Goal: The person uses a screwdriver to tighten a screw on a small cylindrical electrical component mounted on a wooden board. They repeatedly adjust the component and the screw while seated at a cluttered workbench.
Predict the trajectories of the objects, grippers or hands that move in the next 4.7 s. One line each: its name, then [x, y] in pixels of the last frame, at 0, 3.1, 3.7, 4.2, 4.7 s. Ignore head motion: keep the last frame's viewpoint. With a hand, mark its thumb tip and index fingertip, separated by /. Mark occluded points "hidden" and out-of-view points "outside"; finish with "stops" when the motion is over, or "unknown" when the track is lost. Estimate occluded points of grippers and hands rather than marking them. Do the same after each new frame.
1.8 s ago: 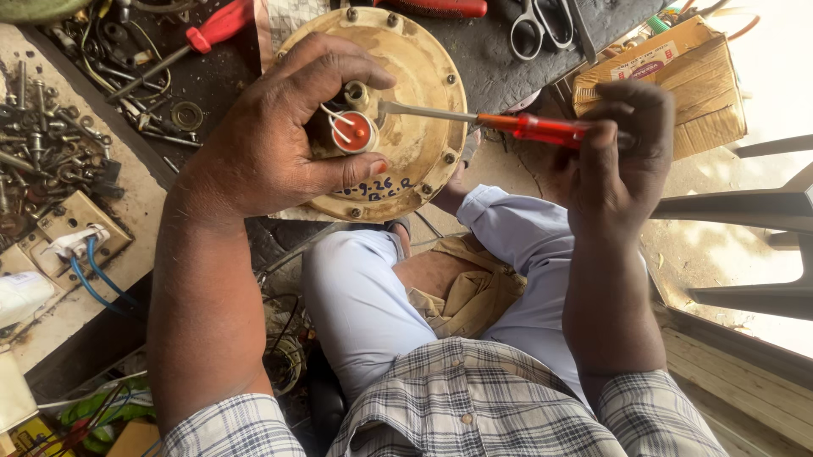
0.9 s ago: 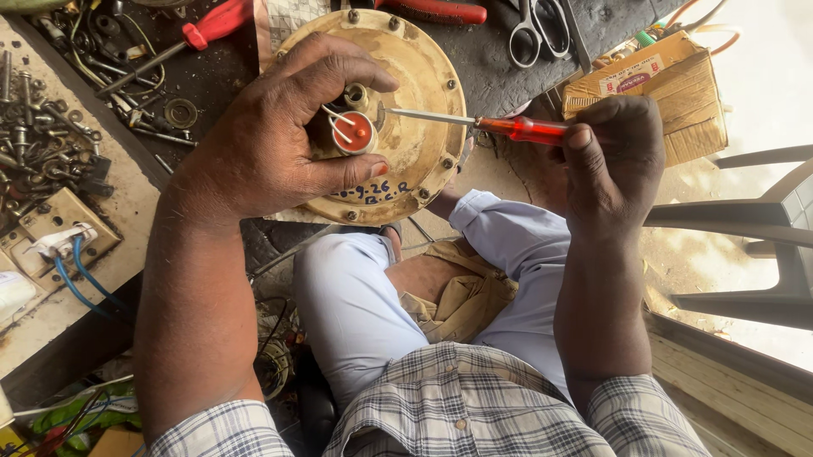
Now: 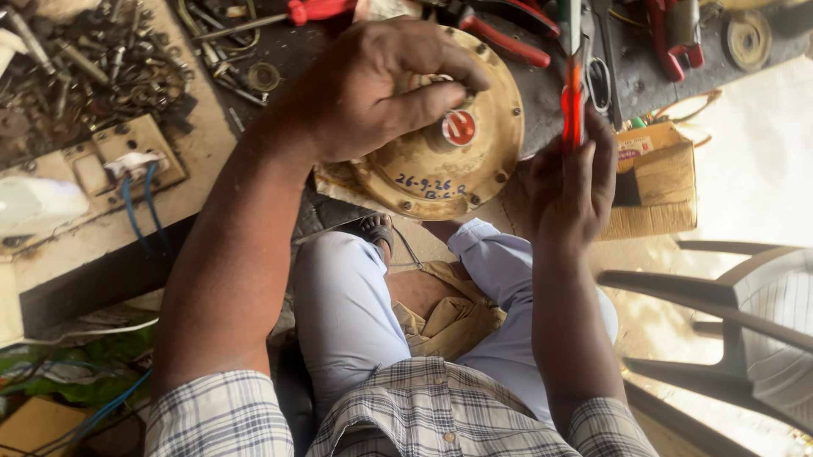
red-handled tester screwdriver: [573, 89] [504, 44] [492, 22] [496, 20] [488, 34]
small white cylindrical capacitor with red top: [457, 127] [498, 76] [502, 81] [505, 76] [496, 87]
left hand: [461, 99]/[475, 86] [464, 119]/[475, 72] [464, 99]/[471, 77] [470, 96]/[483, 69] [456, 114]/[460, 83]
right hand: [589, 146]/[583, 112] [527, 77]/[529, 58] [522, 76]/[525, 52] [527, 70]/[529, 46] [515, 81]/[519, 59]

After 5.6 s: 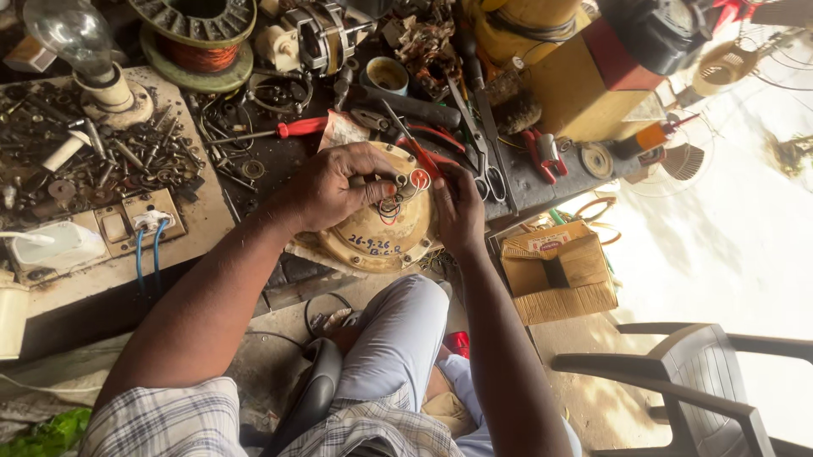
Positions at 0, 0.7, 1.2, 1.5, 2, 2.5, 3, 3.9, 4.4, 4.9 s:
red-handled tester screwdriver: [417, 150] [423, 151] [428, 147] [428, 148] [428, 148] [425, 146] [430, 148] [412, 172] [410, 146] [408, 145]
small white cylindrical capacitor with red top: [419, 179] [422, 179] [431, 176] [437, 176] [429, 180] [427, 180] [433, 182] [422, 200] [408, 181] [409, 178]
left hand: [392, 193]/[395, 178] [398, 189]/[399, 180] [422, 191]/[414, 172] [433, 193]/[413, 177] [417, 200]/[413, 178] [414, 199]/[409, 180] [420, 203]/[413, 176] [409, 222]/[407, 197] [393, 198]/[391, 179] [382, 186]/[384, 179]

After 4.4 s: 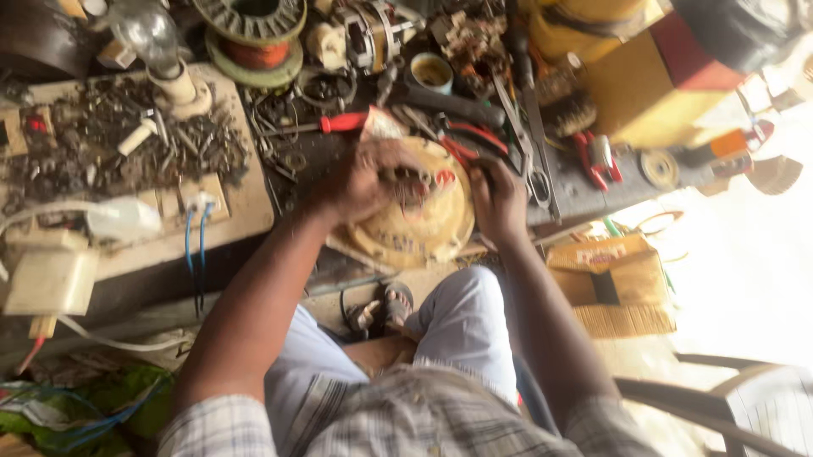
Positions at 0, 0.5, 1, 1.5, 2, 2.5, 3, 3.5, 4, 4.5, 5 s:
red-handled tester screwdriver: [451, 145] [448, 143] [448, 145] [447, 144] [448, 145] [455, 153] [453, 150] [514, 245] [483, 245] [477, 243] [474, 245]
small white cylindrical capacitor with red top: [443, 179] [444, 176] [448, 177] [446, 177] [450, 177] [421, 193] [408, 191] stops
left hand: [426, 196]/[427, 177] [416, 183]/[419, 176] [420, 183]/[423, 170] [408, 193]/[416, 171] [444, 176]/[430, 166] [420, 177]/[426, 164] [439, 213]/[421, 141] [430, 195]/[411, 145] [426, 202]/[420, 162] [423, 196]/[416, 160] [420, 196]/[416, 161]
right hand: [478, 174]/[476, 164] [480, 169]/[477, 162] [478, 169]/[476, 160] [478, 167]/[477, 159] [472, 169]/[475, 161] [469, 176]/[477, 157] [470, 171]/[481, 156] [555, 278]/[556, 267] [515, 285]/[526, 277] [504, 287]/[514, 280] [503, 291]/[512, 285]

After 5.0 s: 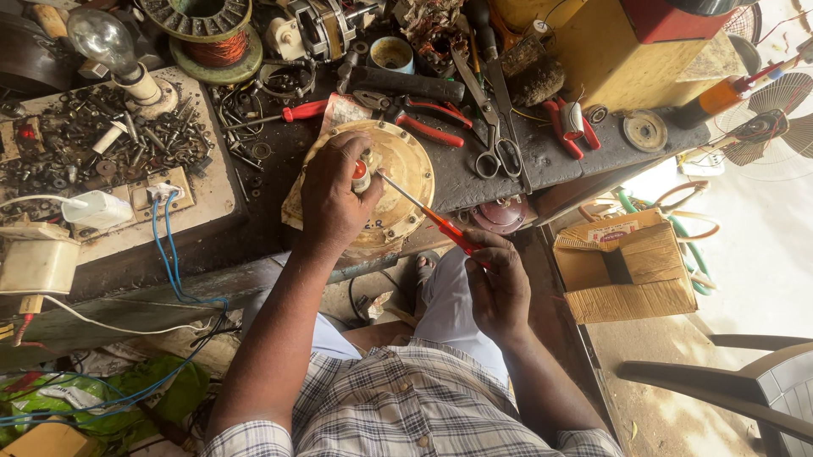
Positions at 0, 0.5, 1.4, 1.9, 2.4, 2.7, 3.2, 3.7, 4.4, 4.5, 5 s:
red-handled tester screwdriver: [438, 221] [437, 219] [446, 208] [451, 208] [451, 204] [446, 204] [446, 200] [453, 200] stops
right hand: [471, 264]/[477, 257] [471, 263]/[475, 253] [495, 227]/[490, 221] [480, 236]/[494, 216] [490, 230]/[507, 211] [482, 229]/[505, 203] [490, 232]/[503, 206] [491, 231]/[509, 205] [491, 227]/[505, 204] [499, 219]/[498, 205] [489, 227]/[508, 203]

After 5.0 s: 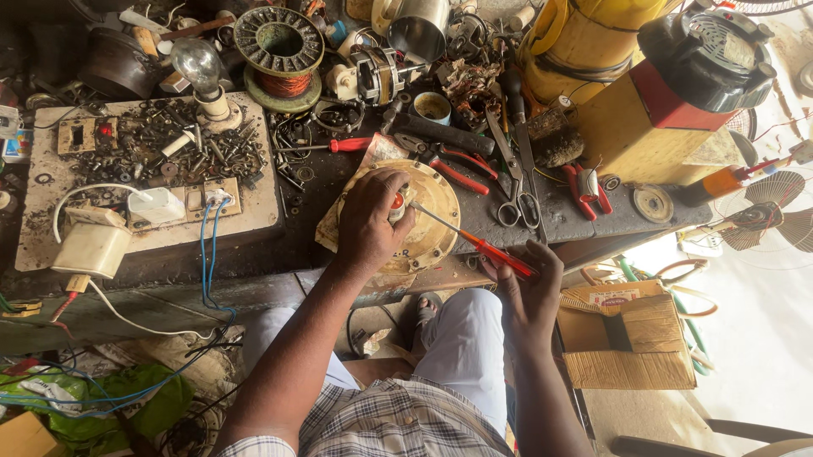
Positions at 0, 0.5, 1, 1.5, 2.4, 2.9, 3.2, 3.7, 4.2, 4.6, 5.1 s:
red-handled tester screwdriver: [475, 241] [476, 244] [475, 244] [480, 239] [481, 243] [522, 215] [474, 160] [431, 158] stops
left hand: [411, 206]/[405, 173] [414, 207]/[406, 174] [411, 208]/[405, 174] [418, 208]/[409, 172] [416, 208]/[409, 172] [422, 205]/[411, 172] [422, 204]/[412, 169] [424, 206]/[394, 150] [424, 218]/[398, 158] [422, 219]/[399, 159] [416, 220]/[391, 159]
right hand: [507, 271]/[526, 250] [507, 275]/[528, 253] [511, 278]/[526, 261] [525, 264]/[529, 251] [513, 270]/[527, 253] [556, 245]/[549, 234] [495, 193]/[493, 175] [482, 185]/[480, 184] [434, 202]/[436, 203] [426, 204]/[430, 202] [438, 195]/[435, 192]

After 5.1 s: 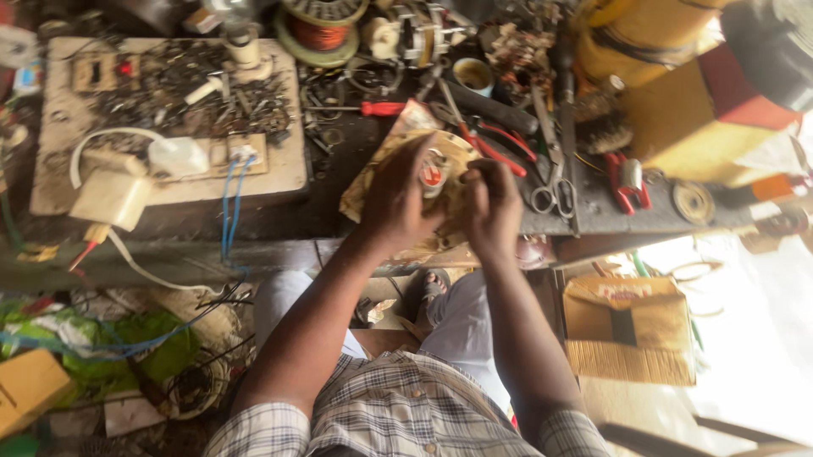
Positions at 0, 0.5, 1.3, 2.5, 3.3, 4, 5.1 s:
right hand: [473, 172]/[470, 170] [452, 180]/[460, 178] [455, 184]/[462, 179] [459, 186]/[468, 178] [455, 177]/[462, 180] [455, 182]/[462, 180] [453, 185]/[461, 180]

